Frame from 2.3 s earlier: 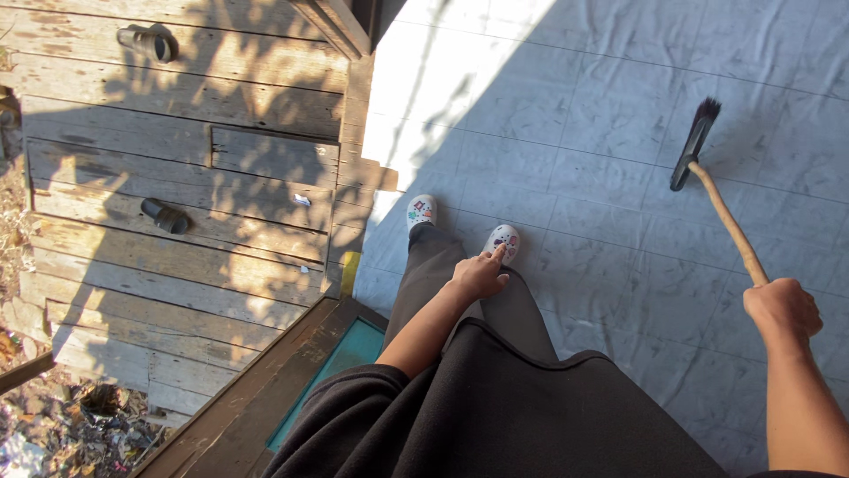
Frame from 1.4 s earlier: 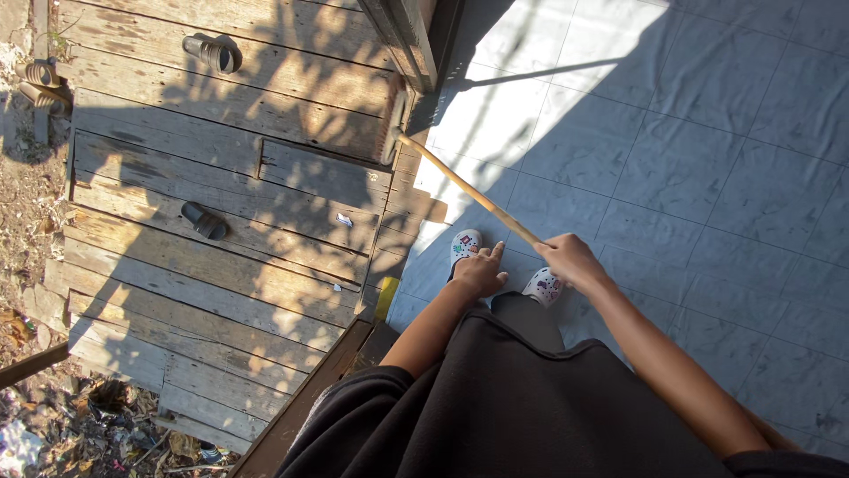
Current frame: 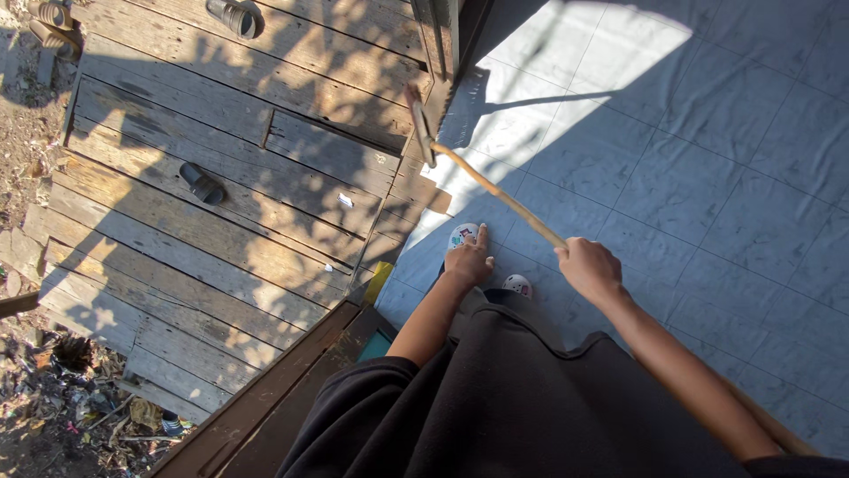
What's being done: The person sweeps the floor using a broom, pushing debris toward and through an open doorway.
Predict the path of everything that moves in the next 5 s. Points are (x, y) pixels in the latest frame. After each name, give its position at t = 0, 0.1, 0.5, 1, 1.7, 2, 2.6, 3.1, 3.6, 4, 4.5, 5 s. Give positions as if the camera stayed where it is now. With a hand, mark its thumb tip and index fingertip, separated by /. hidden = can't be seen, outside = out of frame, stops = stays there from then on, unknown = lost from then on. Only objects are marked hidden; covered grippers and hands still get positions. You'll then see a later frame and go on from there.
broom with wooden handle and black head: (504, 197) (552, 199) (716, 242) (422, 304) (536, 218) (496, 232) (398, 305) (533, 227) (370, 333) (480, 262) (494, 306) (378, 334)
left hand: (492, 262)/(481, 225) (519, 271)/(508, 234) (566, 336)/(556, 297) (472, 355)/(450, 327) (464, 358)/(448, 331) (436, 371)/(419, 348) (448, 369)/(430, 345) (454, 374)/(437, 349) (438, 375)/(416, 350) (460, 369)/(441, 342) (471, 376)/(452, 342) (461, 376)/(451, 355)
right hand: (558, 250)/(568, 258) (606, 262)/(613, 270) (758, 314)/(770, 325) (462, 321)/(472, 319) (590, 281)/(601, 283) (547, 276)/(552, 271) (449, 329)/(463, 328) (581, 285)/(596, 284) (418, 349)/(429, 343) (538, 319)/(549, 318) (540, 354)/(549, 348) (435, 368)/(446, 365)

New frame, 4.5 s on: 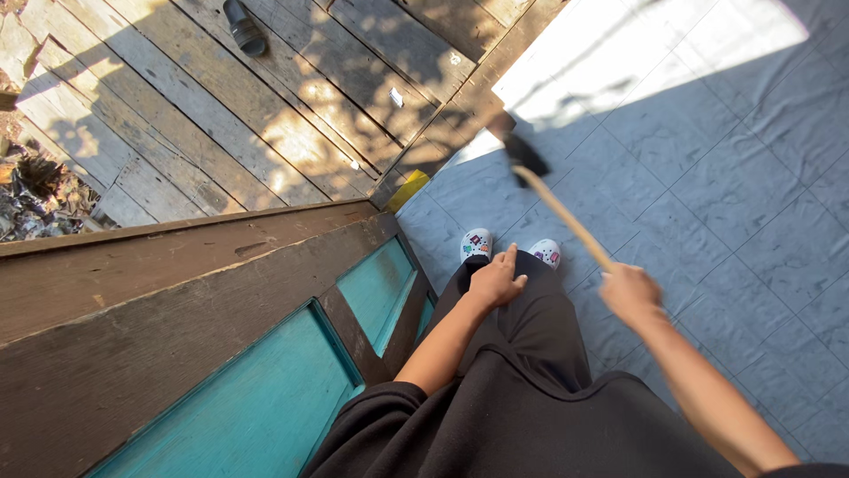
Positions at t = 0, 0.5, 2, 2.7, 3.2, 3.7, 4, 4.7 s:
broom with wooden handle and black head: (568, 219) (451, 199) (658, 364) outside (681, 368) (779, 427) outside (672, 353)
left hand: (527, 279)/(512, 243) (513, 278)/(505, 257) (642, 415)/(644, 384) (665, 463)/(670, 436) (666, 437)/(696, 425) (733, 458)/(756, 449) (700, 426)/(735, 422) (670, 407)/(694, 393)
right hand: (606, 277)/(612, 276) (502, 251)/(510, 255) (681, 437)/(681, 430) outside (676, 443)/(676, 444) outside outside (692, 431)/(692, 428)

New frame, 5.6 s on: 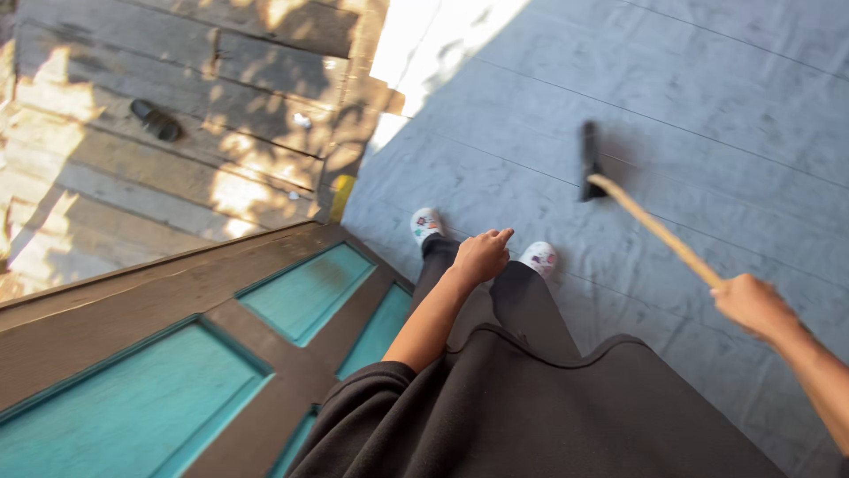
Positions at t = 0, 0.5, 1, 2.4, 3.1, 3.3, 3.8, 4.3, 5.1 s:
broom with wooden handle and black head: (657, 228) (342, 166) (570, 143) (393, 133) (526, 325) (519, 315) (393, 185) (548, 307) (374, 172)
left hand: (504, 251)/(509, 230) (396, 231)/(393, 218) (467, 225)/(468, 215) (450, 176)/(437, 179) (557, 280)/(546, 306) (570, 267)/(563, 291) (516, 232)/(501, 245) (542, 251)/(527, 281) (457, 195)/(446, 221)
right hand: (710, 290)/(720, 291) (400, 193)/(404, 195) (629, 217)/(636, 215) (459, 83)/(477, 72) (513, 270)/(507, 248) (504, 261)/(500, 239) (405, 97)/(412, 65) (516, 243)/(506, 244) (335, 78)/(332, 80)

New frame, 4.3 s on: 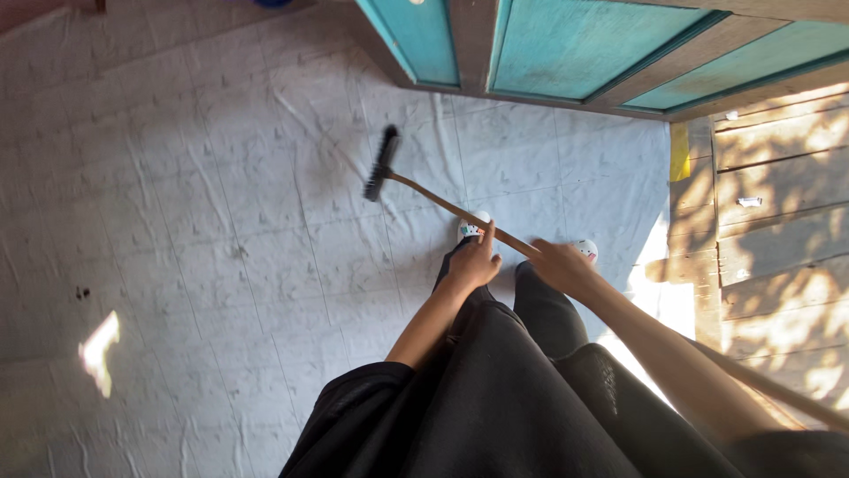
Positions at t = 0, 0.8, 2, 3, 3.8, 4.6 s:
broom with wooden handle and black head: (462, 214) (705, 247) outside (763, 251) (663, 256) (388, 203)
left hand: (497, 259)/(488, 222) (612, 274)/(603, 239) (689, 309)/(683, 280) (643, 294)/(634, 267) (639, 284)/(636, 247) (408, 197)/(393, 203)
right hand: (534, 261)/(536, 251) (814, 335)/(807, 324) outside (807, 329)/(802, 330) (763, 320)/(756, 312) (366, 204)/(402, 189)

